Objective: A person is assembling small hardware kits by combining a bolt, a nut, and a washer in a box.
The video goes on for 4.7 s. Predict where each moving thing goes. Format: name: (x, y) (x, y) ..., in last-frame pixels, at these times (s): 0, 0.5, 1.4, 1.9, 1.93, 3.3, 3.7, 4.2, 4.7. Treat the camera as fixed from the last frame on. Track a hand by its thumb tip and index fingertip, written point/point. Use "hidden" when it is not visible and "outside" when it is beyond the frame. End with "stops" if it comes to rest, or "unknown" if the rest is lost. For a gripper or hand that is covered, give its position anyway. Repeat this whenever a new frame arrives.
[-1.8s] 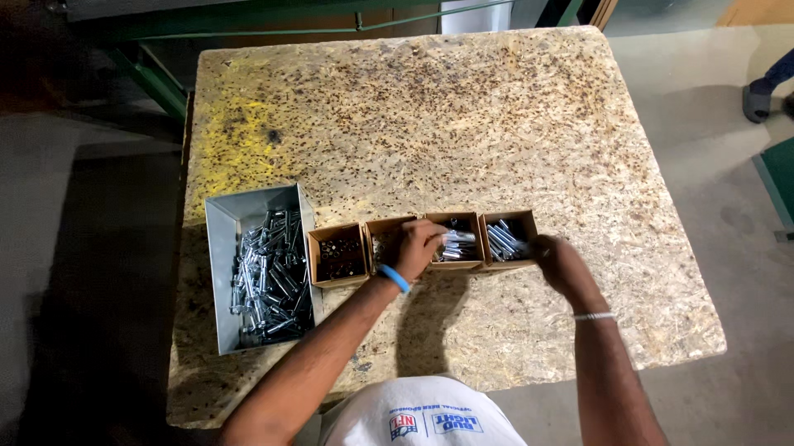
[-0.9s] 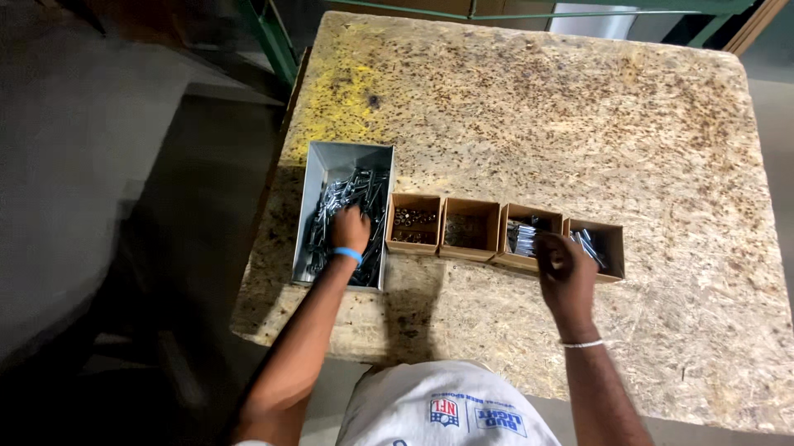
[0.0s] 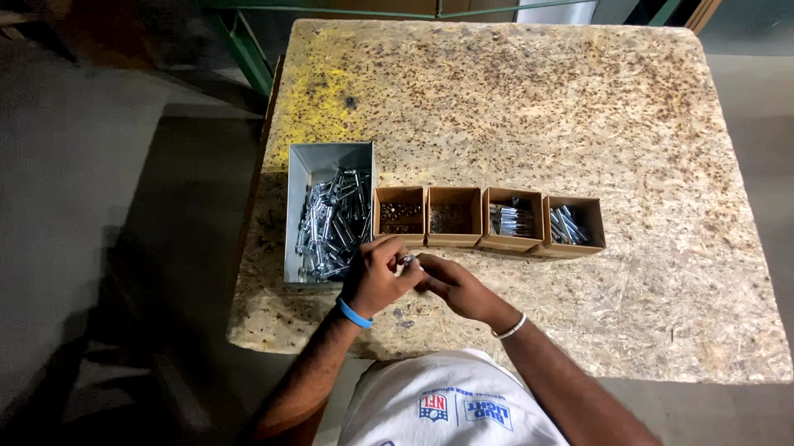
silver bolt with sleeve: (408, 260) (445, 259) (441, 238) (452, 230) (453, 229) hidden hidden hidden hidden
left hand: (414, 261)/(397, 266) (439, 246)/(431, 265) (431, 225)/(421, 252) (430, 220)/(427, 240) (428, 217)/(425, 239) (507, 214)/(506, 212) (403, 192)/(407, 194) (341, 241)/(337, 249) (341, 220)/(336, 229)
right hand: (420, 278)/(405, 262) (445, 262)/(439, 264) (443, 244)/(442, 240) (453, 238)/(462, 216) (454, 239)/(463, 216) (576, 231)/(578, 228) (573, 212)/(569, 206) (462, 241)/(456, 224) (443, 242)/(439, 231)

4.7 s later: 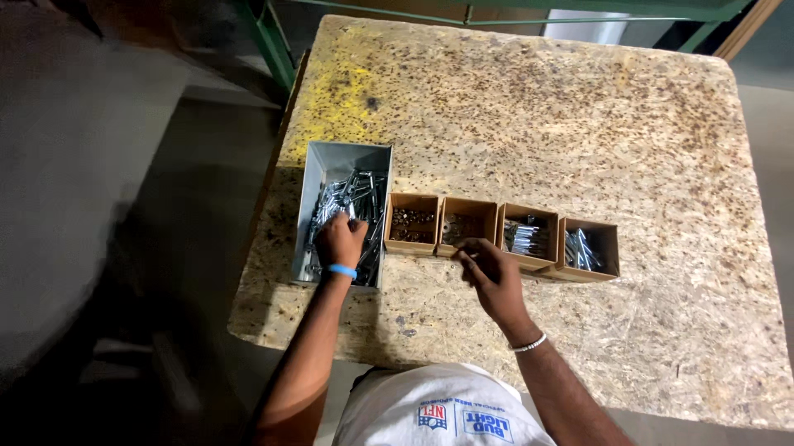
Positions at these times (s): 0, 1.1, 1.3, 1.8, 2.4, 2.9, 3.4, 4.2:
silver bolt with sleeve: (352, 221) (456, 250) (455, 246) (457, 253) (455, 242) (456, 234) (453, 237) (478, 251)
left hand: (356, 222)/(350, 231) (443, 233)/(441, 252) (441, 232)/(435, 252) (443, 230)/(430, 257) (449, 226)/(436, 250) (458, 217)/(439, 242) (443, 228)/(434, 255) (465, 267)/(479, 242)
right hand: (459, 256)/(456, 245) (466, 250)/(463, 263) (465, 244)/(459, 253) (449, 264)/(463, 236) (459, 253)/(460, 237) (454, 248)/(456, 235) (455, 249)/(453, 238) (475, 253)/(475, 245)

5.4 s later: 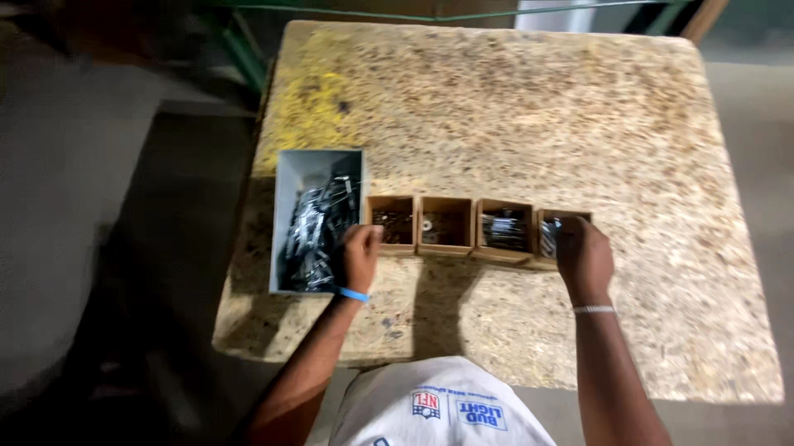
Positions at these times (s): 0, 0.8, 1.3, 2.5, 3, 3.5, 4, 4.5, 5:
silver bolt with sleeve: hidden (344, 225) (421, 286) (430, 262) (425, 252) (427, 254) (427, 250) (428, 246) (463, 232)
left hand: (377, 230)/(378, 234) (346, 239)/(345, 241) (418, 292)/(423, 272) (429, 260)/(418, 270) (417, 248)/(416, 254) (419, 242)/(409, 262) (413, 228)/(401, 258) (418, 235)/(410, 260) (392, 232)/(388, 221)
right hand: (567, 233)/(561, 229) (446, 264)/(448, 241) (418, 296)/(413, 283) (423, 259)/(424, 273) (429, 254)/(421, 257) (423, 263)/(422, 257) (429, 258)/(435, 239) (431, 257)/(436, 240) (456, 237)/(455, 230)

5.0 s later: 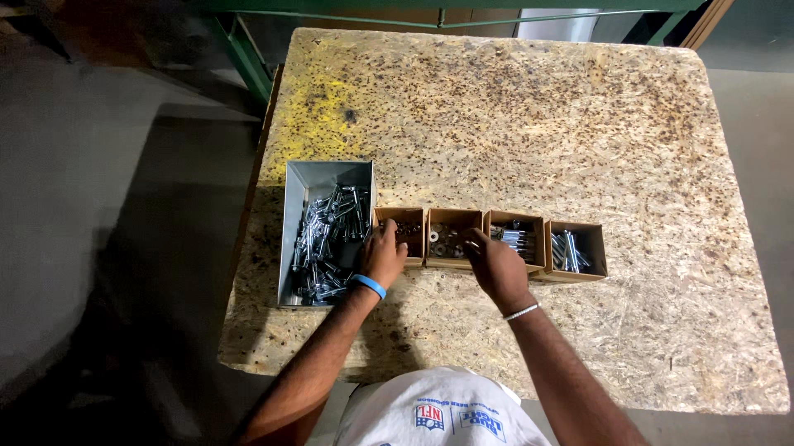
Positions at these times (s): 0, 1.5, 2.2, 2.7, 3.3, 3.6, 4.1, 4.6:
silver bolt with sleeve: hidden hidden hidden (419, 305) (431, 294) (435, 276) (428, 283) (434, 262)
left hand: (401, 245)/(396, 233) (474, 234)/(469, 241) (352, 268)/(351, 265) (420, 305)/(427, 286) (421, 284)/(416, 295) (419, 263)/(422, 279) (425, 276)/(426, 281) (434, 245)/(418, 271)
right hand: (465, 250)/(464, 242) (584, 239)/(577, 236) (480, 273)/(471, 251) (423, 314)/(420, 320) (442, 295)/(436, 305) (445, 285)/(437, 280) (431, 289)/(425, 300) (434, 275)/(427, 263)

